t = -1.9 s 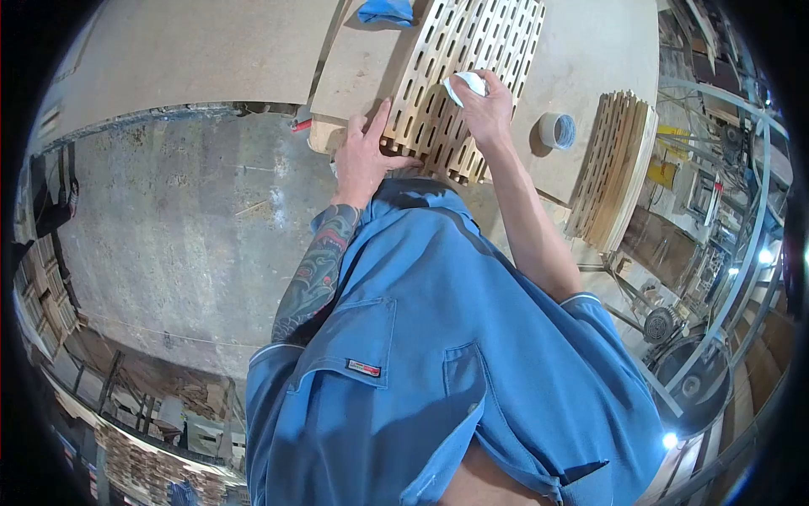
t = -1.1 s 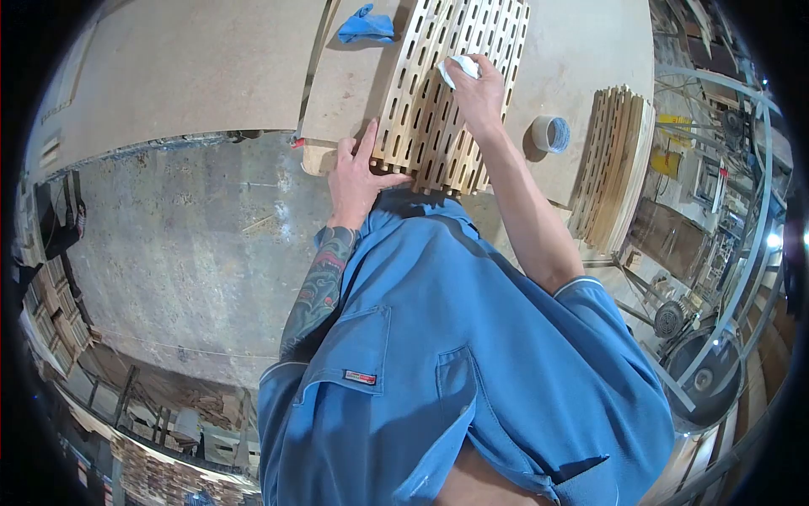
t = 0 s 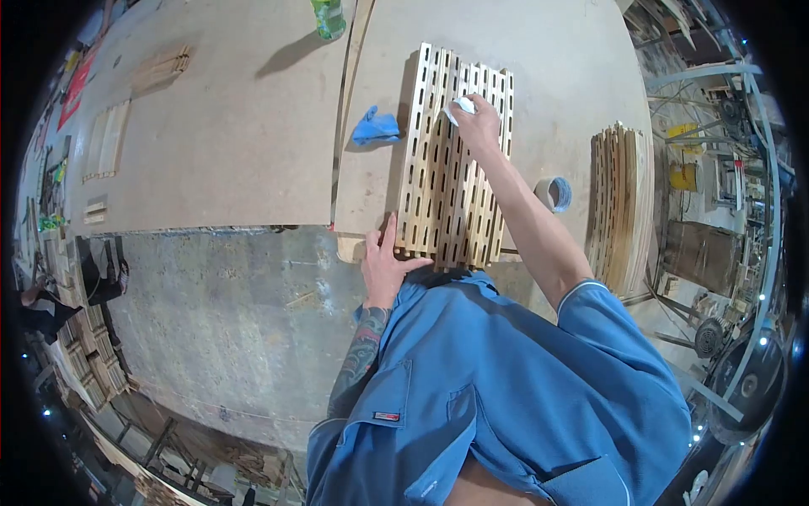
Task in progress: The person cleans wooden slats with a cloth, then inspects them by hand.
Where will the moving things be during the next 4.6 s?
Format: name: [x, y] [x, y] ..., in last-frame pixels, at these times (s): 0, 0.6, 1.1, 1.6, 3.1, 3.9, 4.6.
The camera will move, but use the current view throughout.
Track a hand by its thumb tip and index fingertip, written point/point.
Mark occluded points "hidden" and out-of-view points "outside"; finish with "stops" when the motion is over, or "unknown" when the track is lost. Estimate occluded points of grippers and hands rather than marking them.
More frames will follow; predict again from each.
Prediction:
white glue bottle: [460, 109] [465, 82] [464, 63] [466, 48] [454, 226] [459, 195] [464, 167]
right hand: [451, 106]/[457, 104] [455, 79]/[463, 79] [455, 61]/[462, 59] [458, 45]/[464, 43] [444, 224]/[452, 218] [448, 193]/[456, 189] [453, 163]/[460, 159]

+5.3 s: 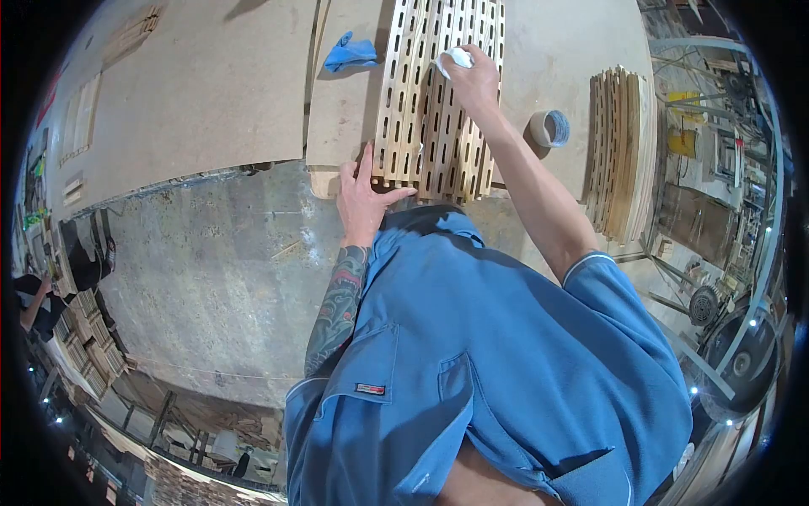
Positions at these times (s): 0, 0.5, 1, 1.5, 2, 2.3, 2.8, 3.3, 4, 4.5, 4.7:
white glue bottle: [455, 59] [450, 45] [454, 26] [461, 4] outside outside outside [578, 91] [558, 126] stops
left hand: [413, 191]/[369, 142] [413, 191]/[367, 142] [414, 191]/[369, 142] [413, 191]/[369, 141] [412, 192]/[367, 141] [411, 191]/[367, 141] [413, 189]/[367, 142] [398, 217]/[362, 162] [400, 210]/[366, 160] [365, 66]/[335, 39] [368, 52]/[351, 30]
right hand: [443, 57]/[452, 54] [438, 43]/[447, 41] [443, 25]/[454, 22] [450, 4]/[459, 2] outside outside outside [576, 87]/[583, 80] [553, 127]/[559, 128] [559, 146]/[570, 142] [486, 95]/[495, 71]

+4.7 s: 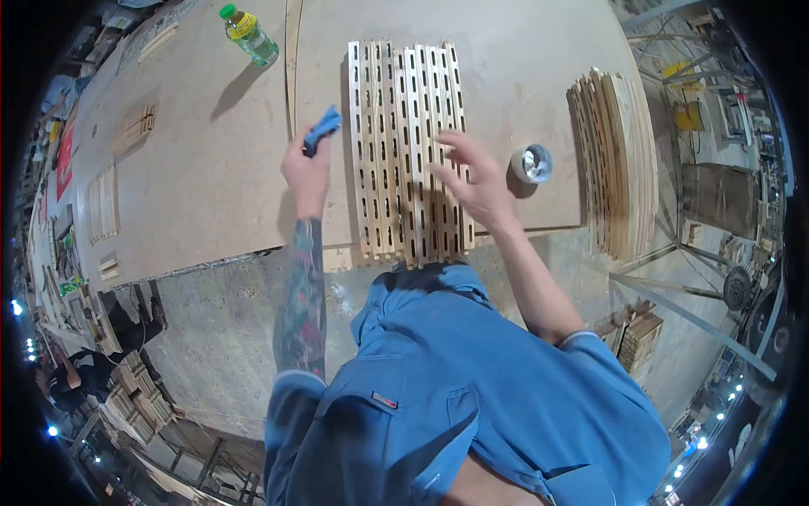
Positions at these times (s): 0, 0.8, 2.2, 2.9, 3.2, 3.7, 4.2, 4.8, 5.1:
blue cloth: [322, 129] [363, 74] [388, 83] [395, 233] [410, 183] [385, 238] [452, 42] [490, 70] [490, 70]
bundle of slotted wooden rails: [375, 149] [375, 149] [375, 149] [375, 149] [375, 149] [375, 149] [375, 149] [365, 143] [356, 143]
left hand: [333, 140]/[314, 121] [396, 258]/[351, 225] [396, 257]/[353, 225] [385, 259]/[350, 227] [394, 255]/[352, 227] [395, 256]/[355, 225] [395, 268]/[346, 241] [380, 252]/[335, 216] [358, 252]/[318, 218]
right hand: [435, 167]/[439, 139] [376, 75]/[369, 73] [387, 97]/[393, 94] [391, 255]/[391, 243] [405, 190]/[406, 186] [389, 242]/[393, 235] [454, 41]/[457, 33] [483, 122]/[480, 107] [356, 193]/[372, 165]

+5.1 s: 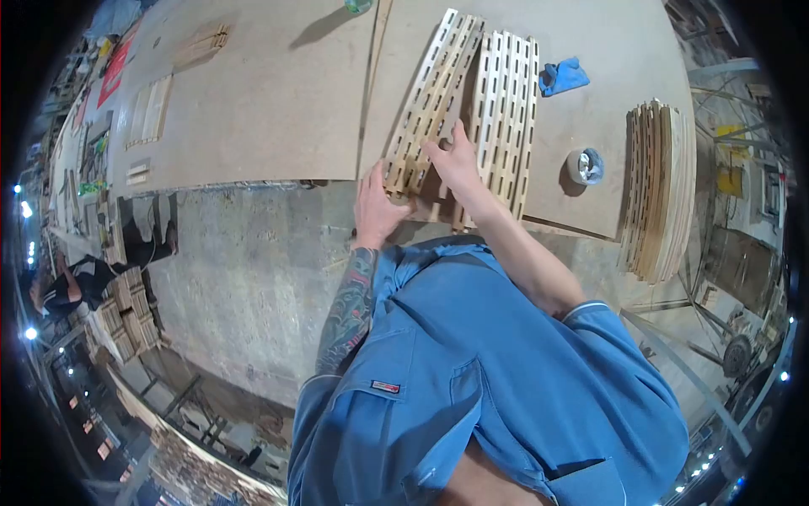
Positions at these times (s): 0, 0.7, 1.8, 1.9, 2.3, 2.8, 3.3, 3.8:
bundle of slotted wooden rails: [432, 101] [298, 105] [312, 93] stops
slotted wooden rail: hidden hidden [169, 107] [140, 128] [102, 125] [87, 135] [121, 181] [122, 178]
slotted wooden rail: hidden hidden [216, 109] [180, 128] [130, 113] stops
left hand: [409, 201]/[379, 159] [271, 194]/[255, 154] [158, 144]/[165, 132] [132, 162]/[140, 152] [108, 153]/[107, 149] [87, 163]/[86, 160] [114, 185]/[115, 178] [117, 184]/[118, 174]
right hand: [425, 143]/[443, 124] [267, 135]/[287, 128] [207, 132]/[225, 117] [180, 132]/[197, 118] [122, 167]/[129, 158] [101, 163]/[102, 147] [139, 189]/[140, 176] [141, 180]/[140, 168]

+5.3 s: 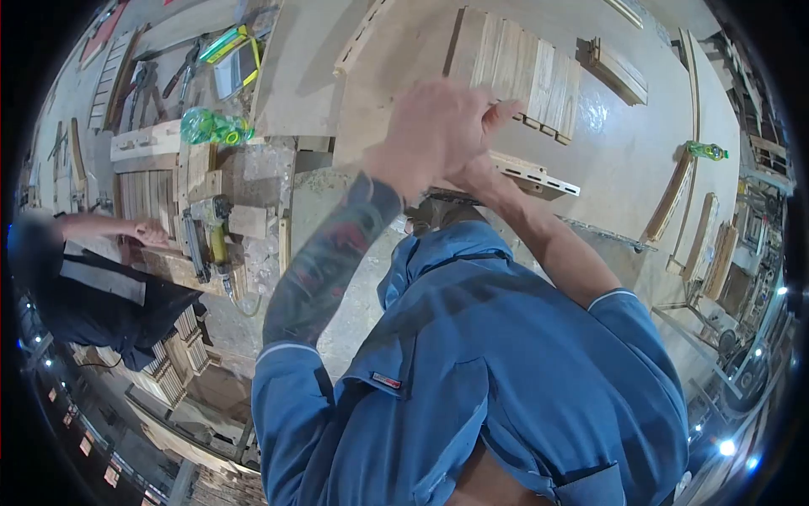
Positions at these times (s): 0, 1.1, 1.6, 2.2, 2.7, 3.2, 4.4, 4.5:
short flat wooden slat: [525, 73] [542, 86] [554, 129] [487, 126] hidden hidden hidden hidden
short flat wooden slat: [508, 63] [508, 63] [508, 63] [508, 63] [508, 63] [509, 67] [509, 133] [500, 152]
left hand: [509, 95]/[489, 89] [505, 66]/[482, 55] [524, 65]/[490, 65] [526, 54]/[485, 58] [549, 120]/[503, 93] [535, 113]/[490, 96] [524, 108]/[484, 90] [526, 108]/[487, 88]
right hand: [427, 153]/[421, 140] [538, 58]/[545, 43] [538, 140]/[537, 134] [454, 148]/[453, 140] [469, 149]/[457, 132] [482, 65]/[485, 49] [493, 123]/[494, 104] [485, 150]/[484, 133]

